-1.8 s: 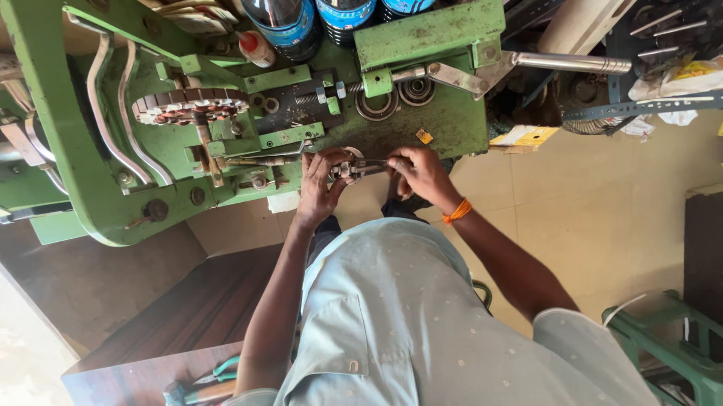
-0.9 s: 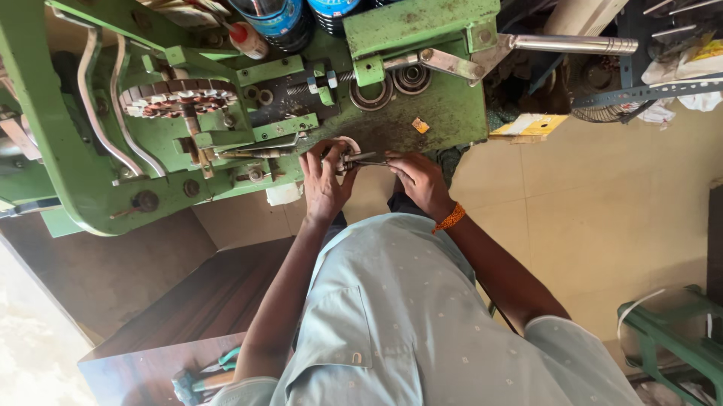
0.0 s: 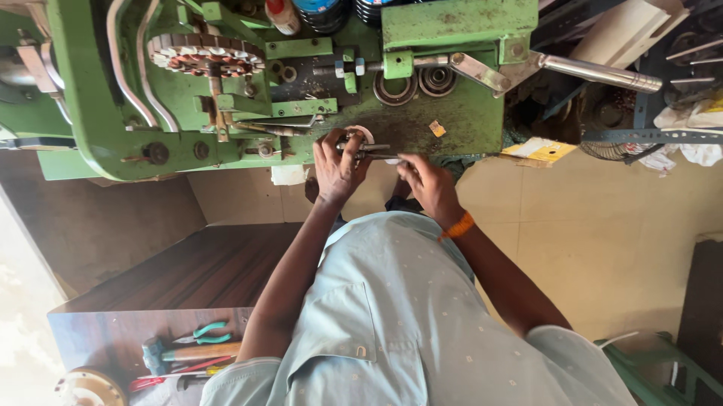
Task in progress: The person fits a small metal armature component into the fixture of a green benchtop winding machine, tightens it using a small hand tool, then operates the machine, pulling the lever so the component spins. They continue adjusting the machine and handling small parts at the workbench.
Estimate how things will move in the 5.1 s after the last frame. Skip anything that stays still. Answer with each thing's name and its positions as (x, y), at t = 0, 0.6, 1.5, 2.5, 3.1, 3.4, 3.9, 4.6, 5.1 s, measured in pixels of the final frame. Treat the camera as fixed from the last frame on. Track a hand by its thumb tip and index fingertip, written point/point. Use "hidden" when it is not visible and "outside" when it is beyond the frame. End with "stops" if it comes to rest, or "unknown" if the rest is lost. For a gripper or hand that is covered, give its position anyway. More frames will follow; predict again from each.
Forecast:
round metal hub with pointed guide plates: (358, 144) (359, 142) (375, 141) (354, 149) (354, 150) (356, 151) (366, 152) (364, 146) (356, 146)
thin metal hex key: (385, 158) (388, 153) (411, 149) (382, 146) (381, 146) (383, 146) (394, 148) (402, 163) (385, 157)
left hand: (369, 156)/(358, 132) (372, 152)/(358, 129) (377, 160)/(380, 131) (352, 167)/(348, 141) (355, 171)/(351, 139) (353, 169)/(352, 139) (365, 169)/(361, 139) (365, 165)/(361, 135) (357, 163)/(349, 133)
right hand: (402, 168)/(403, 156) (402, 154)/(402, 148) (430, 146)/(425, 148) (403, 154)/(397, 142) (404, 148)/(393, 135) (396, 150)/(397, 140) (406, 149)/(405, 146) (423, 166)/(419, 159) (399, 160)/(399, 152)

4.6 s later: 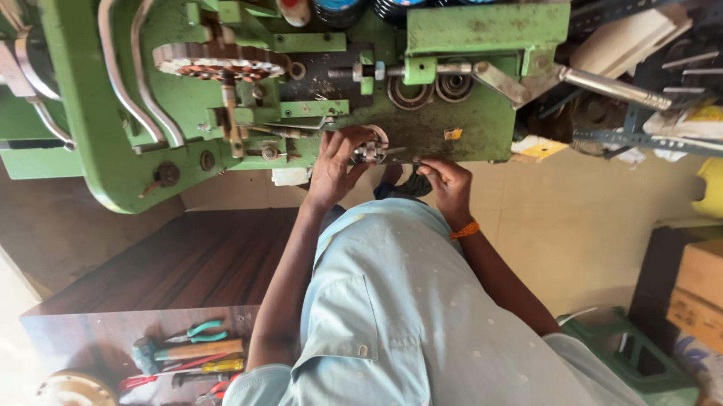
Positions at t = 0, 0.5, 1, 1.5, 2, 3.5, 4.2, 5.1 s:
round metal hub with pointed guide plates: (369, 147) (361, 146) (361, 147) (368, 145) (377, 149) (381, 142) (369, 128) outside
thin metal hex key: (404, 161) (389, 156) (386, 154) (395, 157) (409, 156) (438, 140) (419, 137) (407, 135)
left hand: (369, 165)/(368, 135) (361, 163)/(356, 133) (363, 163)/(356, 134) (370, 162)/(359, 132) (383, 168)/(368, 140) (389, 160)/(374, 129) (366, 134)/(352, 115) (222, 163)/(246, 156)
right hand: (425, 166)/(422, 158) (403, 160)/(404, 152) (397, 161)/(401, 151) (410, 160)/(409, 154) (424, 154)/(416, 161) (452, 142)/(450, 150) (428, 148)/(418, 149) outside

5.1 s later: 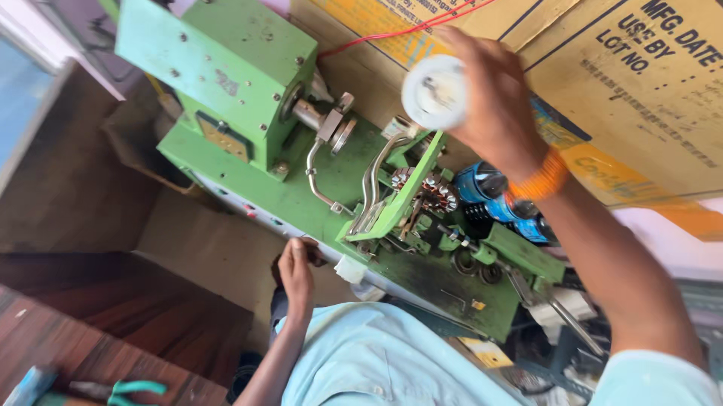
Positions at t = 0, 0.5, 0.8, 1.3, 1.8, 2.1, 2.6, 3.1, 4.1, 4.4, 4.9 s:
round metal hub with pointed guide plates: (435, 92) (379, 135) (363, 163) (350, 162) (333, 153) (346, 155) (375, 155) (376, 157) (380, 150) (379, 148) (346, 161)
slotted armature with copper windings: (425, 189) (425, 189) (425, 189) (425, 189) (416, 188) (417, 186) (422, 179) (422, 180) (426, 175) (425, 173) (409, 187)
left hand: (299, 241)/(316, 247) (343, 175)/(348, 170) (357, 175)/(372, 170) (334, 173)/(346, 158) (369, 186)/(371, 177) (385, 185)/(383, 178) (400, 177)/(393, 163) (401, 181)/(396, 165) (402, 179)/(386, 155) (406, 178)/(403, 166) (379, 188)/(386, 177)
right hand: (432, 119)/(455, 44) (384, 158)/(391, 121) (366, 174)/(378, 131) (500, 181)/(493, 168) (406, 196)/(417, 169) (409, 191)/(420, 170) (419, 187)/(429, 166) (419, 189)/(428, 166) (423, 185)/(433, 161) (422, 182)/(432, 157) (408, 193)/(416, 172)

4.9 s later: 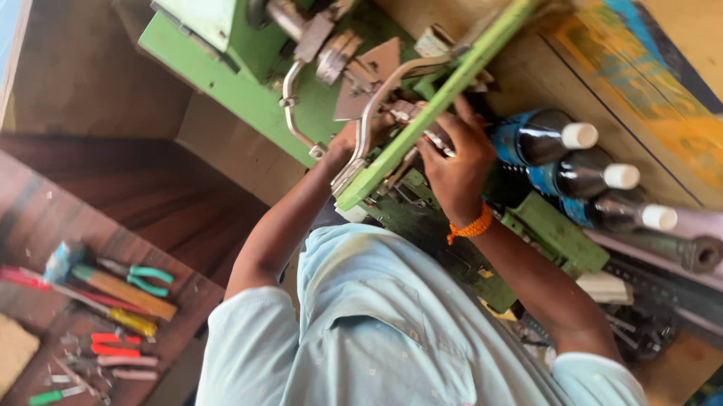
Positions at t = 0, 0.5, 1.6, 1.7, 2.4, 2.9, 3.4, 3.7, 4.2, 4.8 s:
round metal hub with pointed guide plates: (361, 76) (367, 74) (389, 68) (381, 68) (385, 66) (378, 70) (361, 75) (354, 74) stops
slotted armature with copper windings: (423, 126) (423, 124) (436, 118) (440, 117) (424, 110) (419, 109) (415, 126) stops
chrome lever handle: hidden hidden hidden hidden hidden hidden (553, 286) (536, 318) (514, 307) (516, 328)
left hand: (396, 117)/(411, 102) (421, 99)/(420, 60) (442, 114)/(447, 105) (434, 112)/(434, 78) (425, 98)/(433, 87) (411, 91)/(397, 69) (407, 114)/(408, 102) (398, 120)/(401, 111) (339, 117)/(343, 114) (282, 175)/(282, 168)
right hand: (418, 135)/(431, 110) (425, 119)/(431, 95) (450, 130)/(474, 106) (449, 129)/(472, 107) (435, 120)/(452, 91) (424, 119)/(442, 90) (579, 287)/(581, 282) (542, 331)/(518, 334) (520, 337)/(483, 328) (416, 246)/(421, 238)

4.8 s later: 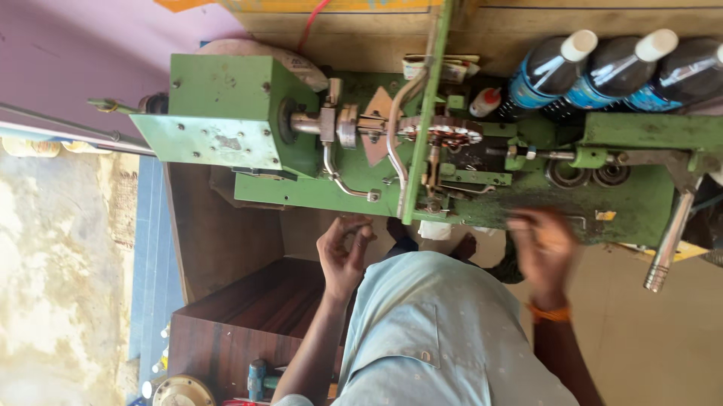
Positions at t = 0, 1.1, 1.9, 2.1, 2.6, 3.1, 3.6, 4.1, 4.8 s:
left hand: (371, 226)/(368, 220) (289, 257)/(313, 248) (278, 254)/(295, 236) (280, 257)/(294, 236) (286, 259)/(298, 236) (307, 241)/(315, 213) (340, 229)/(332, 215) (401, 206)/(389, 193) (407, 268)/(407, 256)
right hand: (519, 222)/(519, 213) (428, 195)/(429, 191) (471, 14)/outside (467, 5)/outside (461, 13)/(465, 1) (453, 22)/(457, 3) (497, 20)/(496, 7) (592, 145)/(593, 137) (425, 248)/(425, 245)

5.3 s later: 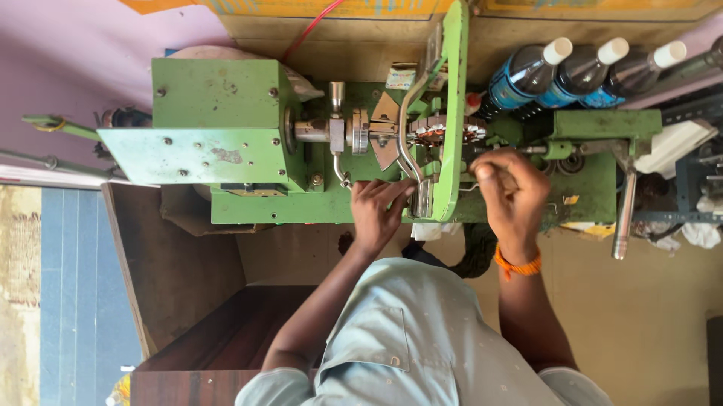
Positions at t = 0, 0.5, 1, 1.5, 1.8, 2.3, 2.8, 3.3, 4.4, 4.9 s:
curved chrome winding arm on spindle: (343, 179) (345, 176) (346, 164) (335, 162) (341, 168) (340, 180) (332, 182) (346, 166) (339, 166) (331, 161)
left hand: (409, 190)/(410, 185) (417, 173)/(416, 170) (356, 107)/(351, 104) (343, 188)/(346, 187) (392, 199)/(382, 182) (405, 216)/(406, 191) (387, 222)/(396, 189) (374, 179)/(374, 162) (398, 202)/(395, 176) (384, 173)/(388, 154)
right hand: (478, 165)/(474, 165) (424, 170)/(420, 154) (506, 118)/(504, 117) (476, 160)/(479, 156) (482, 182)/(482, 177) (466, 197)/(466, 193) (425, 209)/(425, 210) (478, 189)/(478, 188) outside unknown

